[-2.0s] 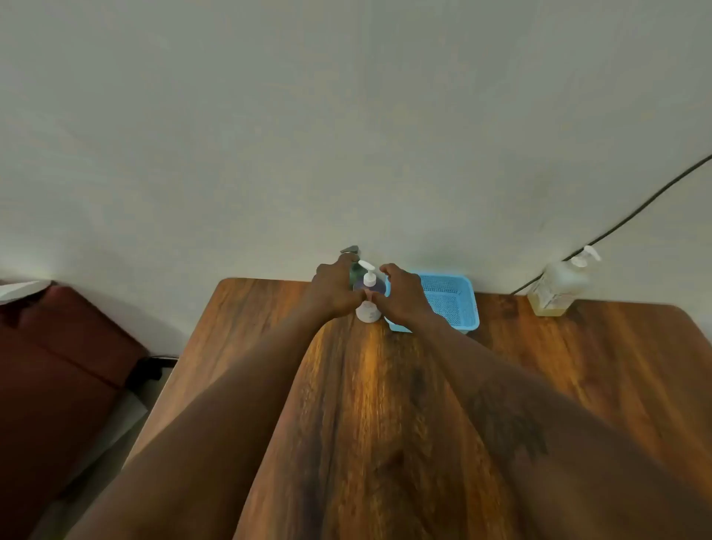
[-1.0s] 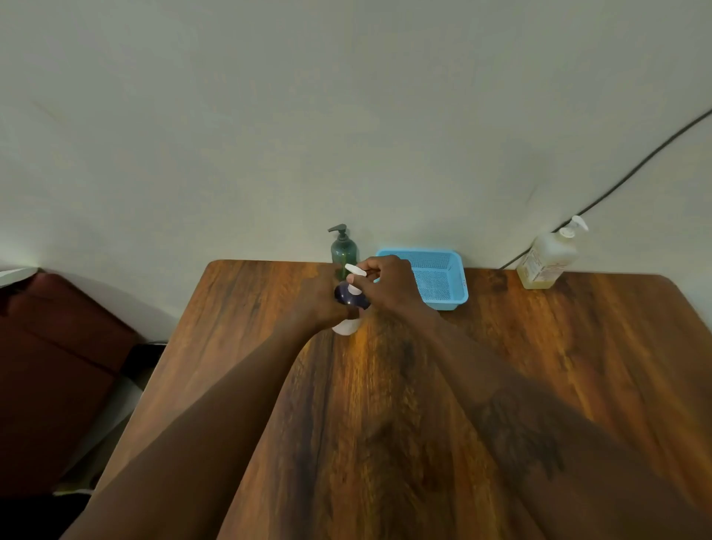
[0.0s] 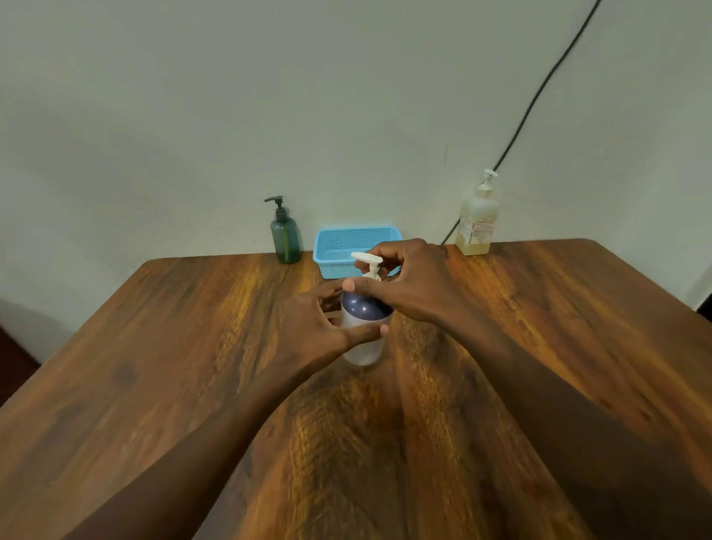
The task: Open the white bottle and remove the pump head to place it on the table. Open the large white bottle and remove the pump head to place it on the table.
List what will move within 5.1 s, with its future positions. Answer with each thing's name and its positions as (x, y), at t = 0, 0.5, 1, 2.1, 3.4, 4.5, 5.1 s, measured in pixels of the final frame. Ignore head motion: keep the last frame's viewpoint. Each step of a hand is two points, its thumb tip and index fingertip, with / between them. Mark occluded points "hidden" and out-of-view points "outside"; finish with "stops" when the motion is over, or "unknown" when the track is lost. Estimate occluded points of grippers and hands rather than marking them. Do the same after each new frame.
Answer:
small white bottle with purple top: (364, 326) (335, 380) (296, 419) (287, 427) (277, 410) (283, 394) (283, 394)
small white pump head: (372, 268) (343, 302) (310, 331) (303, 337) (356, 385) (361, 397) (361, 397)
left hand: (381, 327)/(355, 276) (351, 379)/(338, 323) (318, 410)/(303, 341) (309, 417)/(288, 353) (289, 413)/(271, 337) (410, 291)/(387, 243) (472, 240)/(454, 205)
right hand: (348, 280)/(361, 267) (322, 329)/(345, 331) (281, 368)/(311, 349) (267, 367)/(284, 306) (343, 390)/(356, 390) (409, 292)/(431, 273) (483, 211)/(510, 209)

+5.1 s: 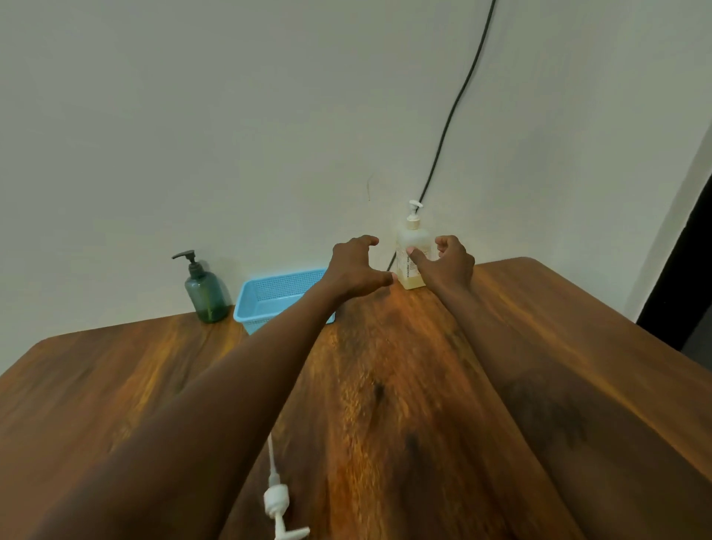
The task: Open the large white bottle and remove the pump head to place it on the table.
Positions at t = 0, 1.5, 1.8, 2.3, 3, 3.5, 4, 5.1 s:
large white rectangular bottle: (414, 258) (371, 335) (341, 409) (320, 477) (331, 464) (343, 462) (342, 458) (340, 449)
white pump head with cream collar: (414, 218) (361, 263) (329, 318) (291, 389) (303, 392) (323, 401) (329, 398) (317, 370)
left hand: (398, 279)/(377, 242) (388, 334)/(351, 283) (362, 412)/(324, 334) (332, 500)/(306, 391) (344, 479)/(316, 385) (360, 483)/(336, 398) (360, 472)/(334, 390) (354, 460)/(321, 385)
right hand: (408, 245)/(437, 239) (346, 310)/(388, 280) (307, 379)/(348, 324) (269, 406)/(296, 365) (305, 412)/(318, 312) (329, 421)/(311, 327) (339, 407)/(324, 341) (321, 366)/(338, 288)

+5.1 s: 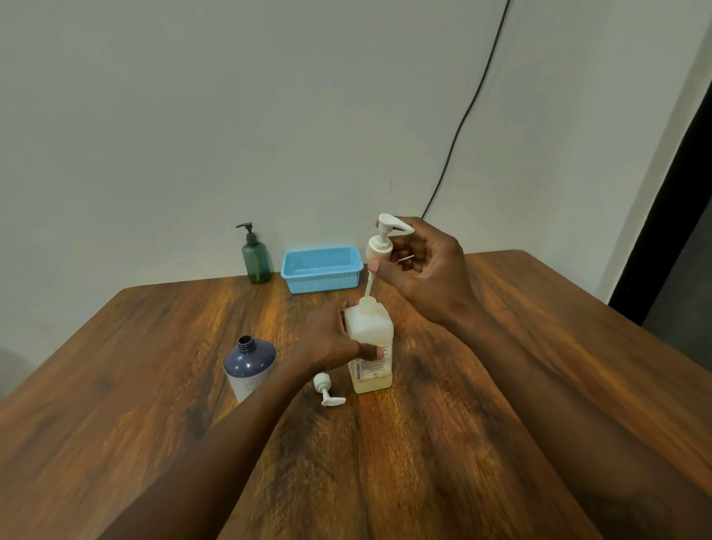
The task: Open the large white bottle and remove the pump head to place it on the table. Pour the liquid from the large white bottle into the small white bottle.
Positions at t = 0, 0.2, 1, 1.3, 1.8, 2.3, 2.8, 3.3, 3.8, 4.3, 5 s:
small white bottle with purple top: (251, 372) (251, 372) (251, 372) (251, 372) (251, 372) (251, 372) (254, 378) (265, 354) stops
large white rectangular bottle: (369, 346) (369, 347) (371, 348) (370, 347) (370, 347) (366, 347) (353, 350) (325, 310) (318, 305) stops
white pump head with cream collar: (379, 246) (390, 237) (428, 304) (424, 354) (412, 369) (385, 385) stops
left hand: (380, 349)/(357, 308) (377, 348)/(355, 306) (387, 343)/(367, 297) (379, 344)/(361, 298) (362, 341)/(341, 292) (288, 357)/(262, 302) (280, 386)/(247, 336) (293, 362)/(262, 311) (289, 361)/(268, 306) stops
right hand: (373, 262)/(384, 220) (381, 254)/(394, 213) (410, 306)/(415, 292) (407, 350)/(421, 350) (402, 357)/(413, 325) (360, 351)/(368, 301) (334, 354)/(357, 310) (308, 331)/(327, 275) (306, 320)/(315, 272) (317, 319)/(313, 272) (319, 321)/(310, 273)

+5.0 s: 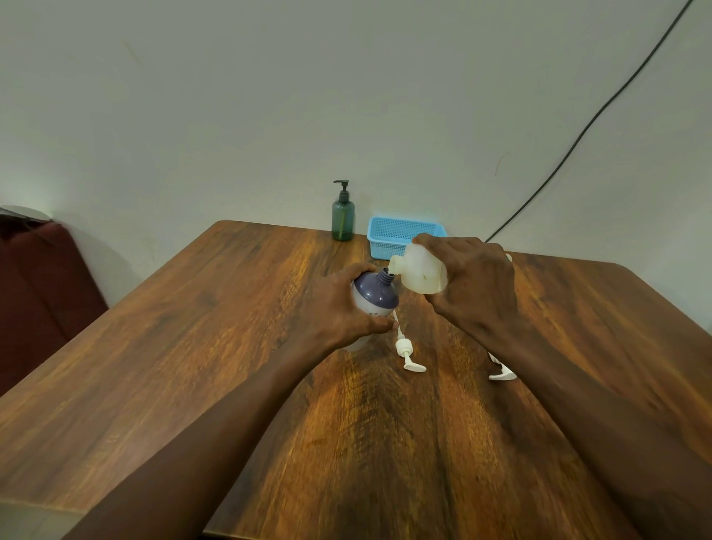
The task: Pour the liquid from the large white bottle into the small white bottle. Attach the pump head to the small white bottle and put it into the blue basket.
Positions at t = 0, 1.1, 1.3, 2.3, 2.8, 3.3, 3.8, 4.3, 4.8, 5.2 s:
large white rectangular bottle: (432, 269) (433, 268) (433, 268) (432, 268) (433, 267) (433, 268) (436, 268) (444, 270) (456, 305) (468, 306)
right hand: (422, 288)/(427, 239) (427, 286)/(427, 236) (427, 285)/(427, 236) (428, 284)/(426, 234) (428, 283)/(425, 234) (429, 283)/(424, 234) (429, 284)/(425, 234) (414, 288)/(435, 237) (430, 300)/(465, 267) (433, 299)/(466, 254)

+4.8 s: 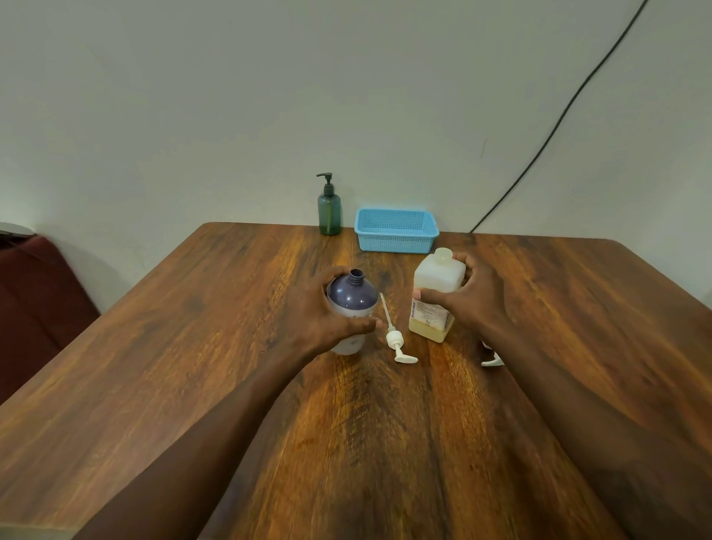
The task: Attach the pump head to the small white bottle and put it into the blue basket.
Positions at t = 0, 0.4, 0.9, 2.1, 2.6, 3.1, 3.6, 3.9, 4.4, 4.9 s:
small white bottle with purple top: (352, 312) (359, 315) (337, 319) (343, 310) (355, 306) (359, 289) (373, 284) (381, 276) (392, 267) (400, 258)
small white pump head: (394, 338) (394, 338) (397, 346) (359, 248) (364, 237) (367, 227) (386, 214) (393, 212) (397, 207) (406, 198)
left hand: (378, 323)/(352, 270) (382, 325)/(358, 271) (363, 328)/(334, 276) (371, 315)/(344, 264) (389, 303)/(351, 241) (396, 288)/(334, 206) (408, 285)/(354, 206) (415, 275)/(367, 199) (425, 267)/(376, 197) (435, 252)/(401, 214)
right hand: (417, 291)/(451, 254) (419, 290)/(450, 241) (406, 357)/(375, 344) (358, 253)/(353, 231) (347, 254)/(371, 242) (364, 245)/(377, 207) (361, 227)/(387, 201) (377, 231)/(390, 196) (393, 217)/(383, 203) (404, 186)/(402, 165)

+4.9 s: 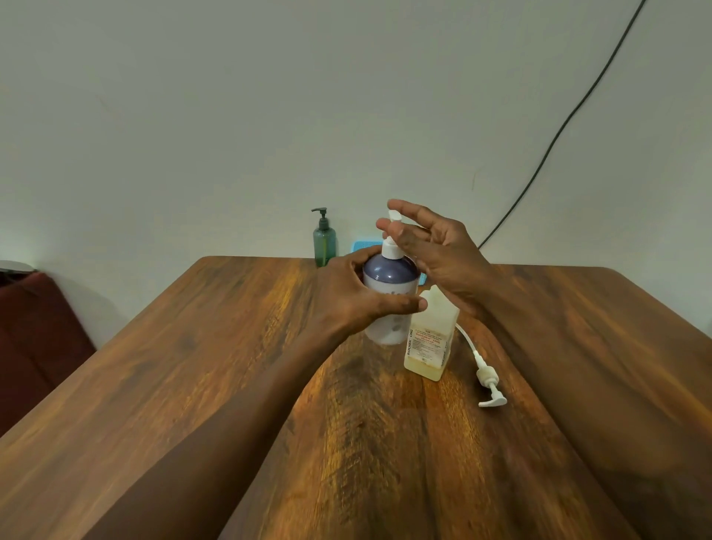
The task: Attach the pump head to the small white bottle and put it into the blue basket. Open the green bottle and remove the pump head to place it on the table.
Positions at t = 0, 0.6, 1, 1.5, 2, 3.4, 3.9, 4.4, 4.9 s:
small white bottle with purple top: (389, 297) (395, 261) (410, 235) (411, 239) (411, 256) (414, 245) stops
small white pump head: (393, 239) (402, 208) (415, 192) (417, 204) (414, 226) hidden hidden hidden (413, 234)
green pump bottle: (324, 243) (324, 243) (324, 243) (324, 243) (324, 243) (376, 218) (385, 269) (365, 315) (346, 331)
left hand: (422, 293)/(390, 253) (427, 252)/(392, 220) (433, 240)/(402, 203) (391, 270)/(390, 261) (387, 262)/(374, 257) (398, 215)/(370, 199) (408, 270)/(388, 248) (389, 322)/(368, 285) (357, 359)/(348, 313)
right hand: (390, 229)/(388, 208) (392, 209)/(413, 202) (411, 188)/(417, 183) (413, 202)/(417, 200) (409, 226)/(413, 223) (379, 194)/(386, 183) (391, 230)/(388, 211) (374, 287)/(364, 255) (362, 321)/(349, 309)

